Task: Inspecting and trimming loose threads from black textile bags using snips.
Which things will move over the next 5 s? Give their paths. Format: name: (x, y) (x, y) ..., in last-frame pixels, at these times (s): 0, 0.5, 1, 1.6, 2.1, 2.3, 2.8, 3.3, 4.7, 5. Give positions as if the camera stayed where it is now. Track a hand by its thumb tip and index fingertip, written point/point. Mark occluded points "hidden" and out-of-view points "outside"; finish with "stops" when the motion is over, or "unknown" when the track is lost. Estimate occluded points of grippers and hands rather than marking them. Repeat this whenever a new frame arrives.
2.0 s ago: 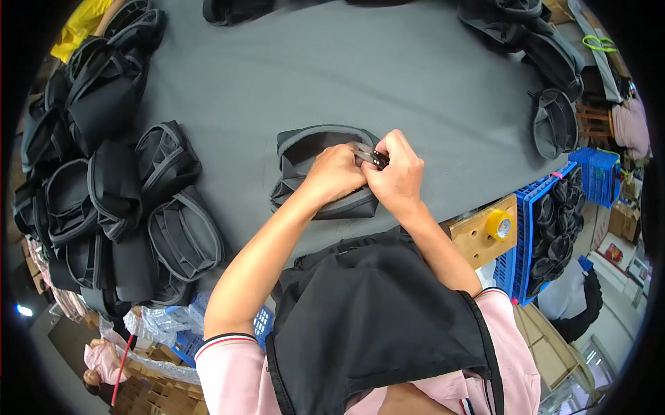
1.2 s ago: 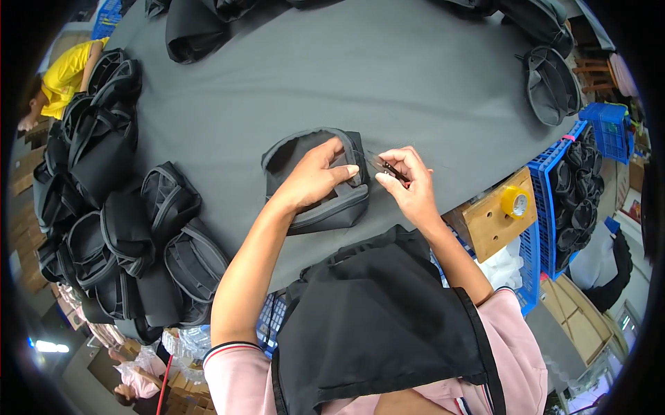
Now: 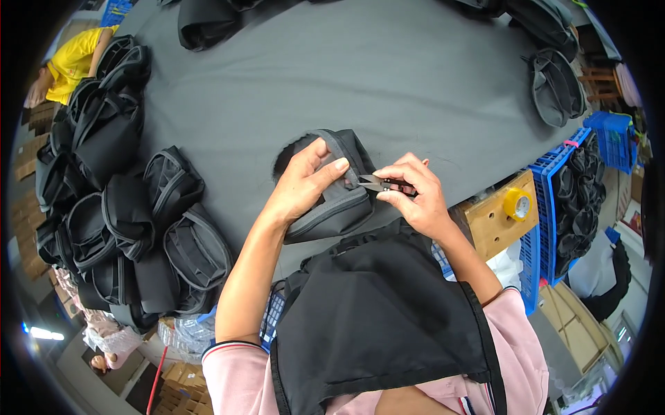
black thread snips with orange loop: (387, 185) (384, 186) (389, 174) (406, 170) (364, 133) (364, 130) (408, 130) (375, 170) (362, 198) (366, 198)
black fabric pouch with grey zipper: (326, 185) (325, 189) (284, 220) (153, 97) stops
black fabric pouch with grey zipper: (208, 24) (208, 24) (208, 24) (208, 24) (208, 24) (198, 16) (253, 94) (292, 173) (283, 216) (284, 215)
left hand: (348, 160)/(350, 156) (343, 160)/(344, 159) (273, 198)/(279, 193) (182, 143)/(167, 133) (220, 26)/outside (195, 12)/outside (238, 119)/(254, 109) (270, 231)/(273, 236) (317, 208)/(313, 217) (320, 210)/(314, 218)
right hand: (383, 191)/(381, 174) (382, 192)/(380, 178) (388, 186)/(383, 166) (388, 166)/(382, 165) (347, 132)/(343, 143) (348, 132)/(346, 143) (392, 123)/(380, 129) (350, 179)/(354, 177) (346, 208)/(351, 186) (357, 205)/(357, 190)

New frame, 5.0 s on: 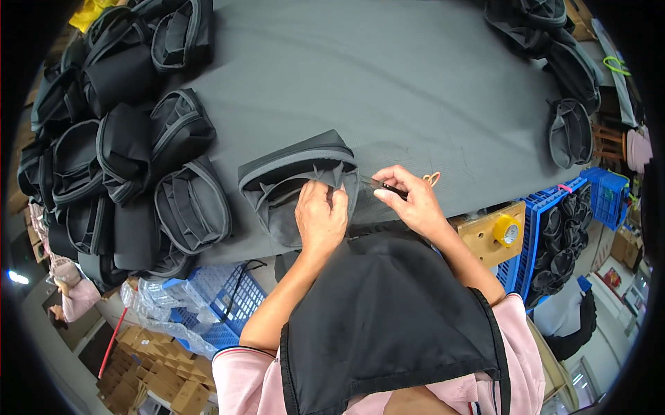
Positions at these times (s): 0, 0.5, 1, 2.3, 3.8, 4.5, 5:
black thread snips with orange loop: (387, 188) (381, 185) (379, 170) (374, 186) (378, 195) (374, 197) (389, 171)
black fabric pouch with grey zipper: (299, 187) (300, 189) (299, 184) (297, 187) (299, 176) (312, 195) (320, 185)
left hand: (339, 189)/(331, 197) (341, 192)/(332, 198) (357, 188)/(336, 194) (345, 186)/(331, 195) (351, 222)/(325, 172) (354, 224)/(353, 214) (362, 213)/(354, 199)
right hand: (377, 193)/(379, 178) (380, 191)/(378, 179) (362, 181)/(362, 178) (373, 191)/(376, 180) (368, 201)/(367, 187) (370, 216)/(372, 205) (376, 178)/(379, 159)

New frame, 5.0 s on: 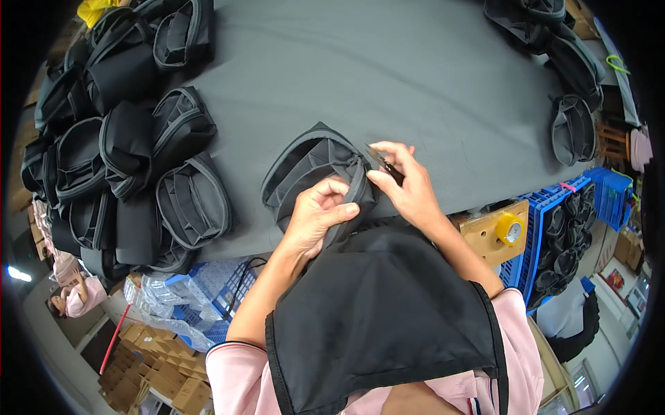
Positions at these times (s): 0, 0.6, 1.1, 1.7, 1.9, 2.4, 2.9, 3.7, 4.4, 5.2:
black thread snips with orange loop: (386, 166) (390, 198) (397, 187) (393, 192) (392, 186) (395, 144) (374, 136) (381, 182) (382, 179) (382, 169)
black fabric pouch with grey zipper: (316, 181) (325, 179) (331, 182) (334, 185) (328, 183) (332, 155) (313, 169) (313, 169) (314, 170) (315, 164)
left hand: (359, 208)/(350, 193) (368, 209)/(362, 194) (359, 199)/(376, 195) (350, 202)/(370, 194) (341, 188)/(357, 184) (337, 133)/(345, 134) (363, 149)/(344, 153) (360, 148)/(343, 151) (360, 148)/(347, 148) (358, 138)/(340, 152)
right hand: (372, 173)/(375, 154) (396, 204)/(390, 190) (398, 197)/(395, 179) (388, 200)/(387, 184) (387, 196)/(387, 178) (376, 146)/(390, 139) (361, 136)/(365, 130) (379, 187)/(381, 174) (382, 184)/(386, 172) (370, 176)/(376, 165)

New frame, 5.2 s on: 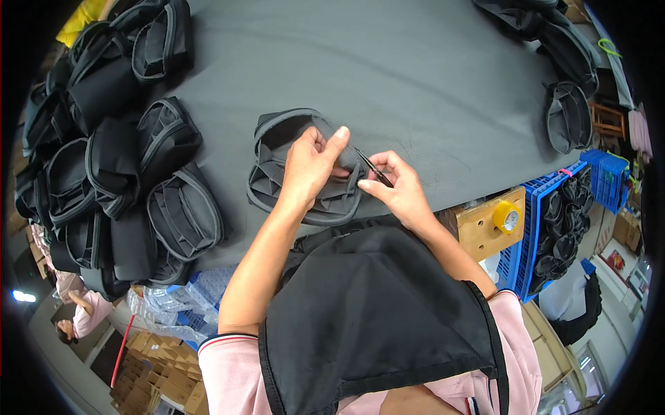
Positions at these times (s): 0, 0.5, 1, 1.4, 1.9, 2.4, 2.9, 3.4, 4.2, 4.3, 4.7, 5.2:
black thread snips with orange loop: (374, 169) (368, 145) (386, 164) (373, 157) (390, 151) (361, 128) (356, 135) (395, 148) (384, 157) (374, 160) (378, 182) (380, 188)
black fabric pouch with grey zipper: (306, 167) (297, 155) (303, 159) (303, 159) (303, 159) (306, 164) (313, 164) (308, 165) (315, 177) (315, 177) (318, 178) (325, 180)
left hand: (348, 138)/(331, 153) (337, 152)/(323, 150) (343, 145)/(328, 148) (345, 144)/(330, 148) (346, 146)/(329, 148) (354, 162)/(334, 159) (359, 163)/(352, 154) (359, 164)/(339, 151) (355, 173)/(347, 158) (353, 164)/(347, 156) (340, 152)/(342, 154) (344, 158)/(342, 160)
right hand: (363, 176)/(368, 164) (351, 156)/(356, 150) (374, 164)/(376, 154) (375, 164)/(375, 150) (385, 162)/(387, 150) (343, 149)/(357, 136) (361, 135)/(364, 132) (381, 148)/(390, 133) (374, 160)/(380, 148) (371, 163)/(375, 150) (373, 190)/(376, 171) (377, 190)/(379, 178)

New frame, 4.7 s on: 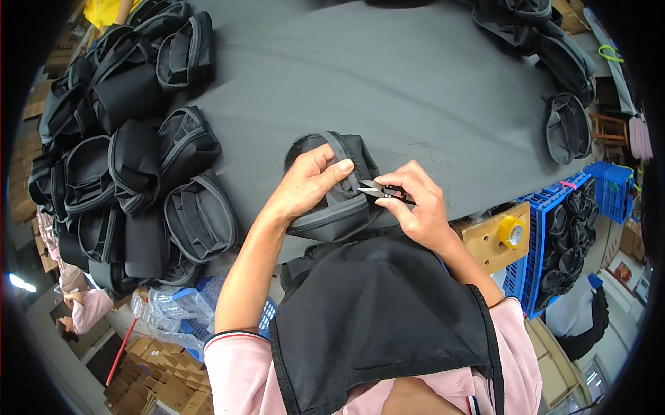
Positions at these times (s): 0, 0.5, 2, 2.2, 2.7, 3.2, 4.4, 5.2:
black thread snips with orange loop: (386, 191) (387, 196) (589, 150) (583, 144) (546, 152) (511, 131) (492, 162) (490, 159)
black fabric pouch with grey zipper: (330, 187) (335, 189) (175, 74) stops
black fabric pouch with grey zipper: (568, 129) (568, 129) (561, 130) (556, 130) (518, 151) (424, 126) (423, 135) (423, 134)
left hand: (352, 162)/(354, 165) (355, 167)/(353, 171) (269, 104)/(262, 78) (397, 106)/(400, 80) (520, 204)/(527, 181) (461, 145)/(448, 147) (467, 145)/(451, 144) (471, 145)/(453, 145)
right hand: (381, 198)/(384, 180) (385, 198)/(387, 186) (583, 145)/(592, 144) (577, 144)/(585, 136) (542, 154)/(543, 142) (501, 129)/(498, 126) (487, 165)/(485, 156) (493, 166)/(495, 154)

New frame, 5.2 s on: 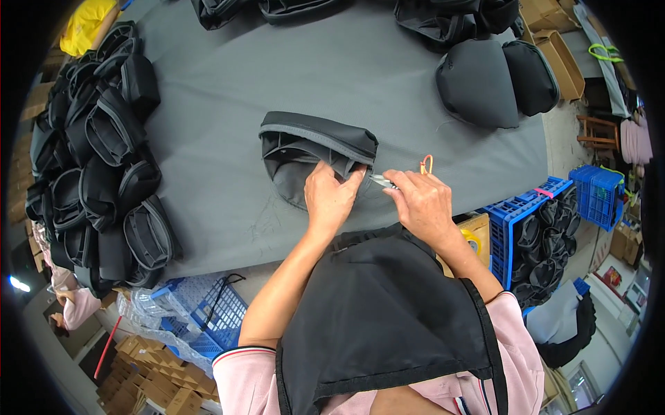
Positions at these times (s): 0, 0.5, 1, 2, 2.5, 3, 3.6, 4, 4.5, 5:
black thread snips with orange loop: (386, 182) (393, 178) (379, 195) (360, 173) (393, 168) (378, 203) (371, 201) (371, 202) (362, 208) (334, 149)
black fabric pouch with grey zipper: (317, 158) (317, 155) (319, 153) (304, 143) (301, 184) (304, 185) (305, 203) (310, 207) (294, 190) (296, 202)
left hand: (364, 168)/(349, 168) (363, 159)/(338, 172) (365, 152)/(339, 167) (314, 189)/(313, 170) (347, 212)/(345, 202) (356, 213)/(349, 200) (342, 209)/(348, 202) (346, 215)/(351, 206) (268, 148)/(291, 143) (336, 174)/(318, 181)
right hand: (391, 190)/(391, 177) (389, 186)/(391, 174) (378, 202)/(381, 188) (348, 174)/(347, 165) (374, 188)/(373, 167) (380, 210)/(377, 194) (369, 209)/(366, 189) (370, 210)/(366, 194) (345, 210)/(363, 186) (323, 163)/(330, 163)

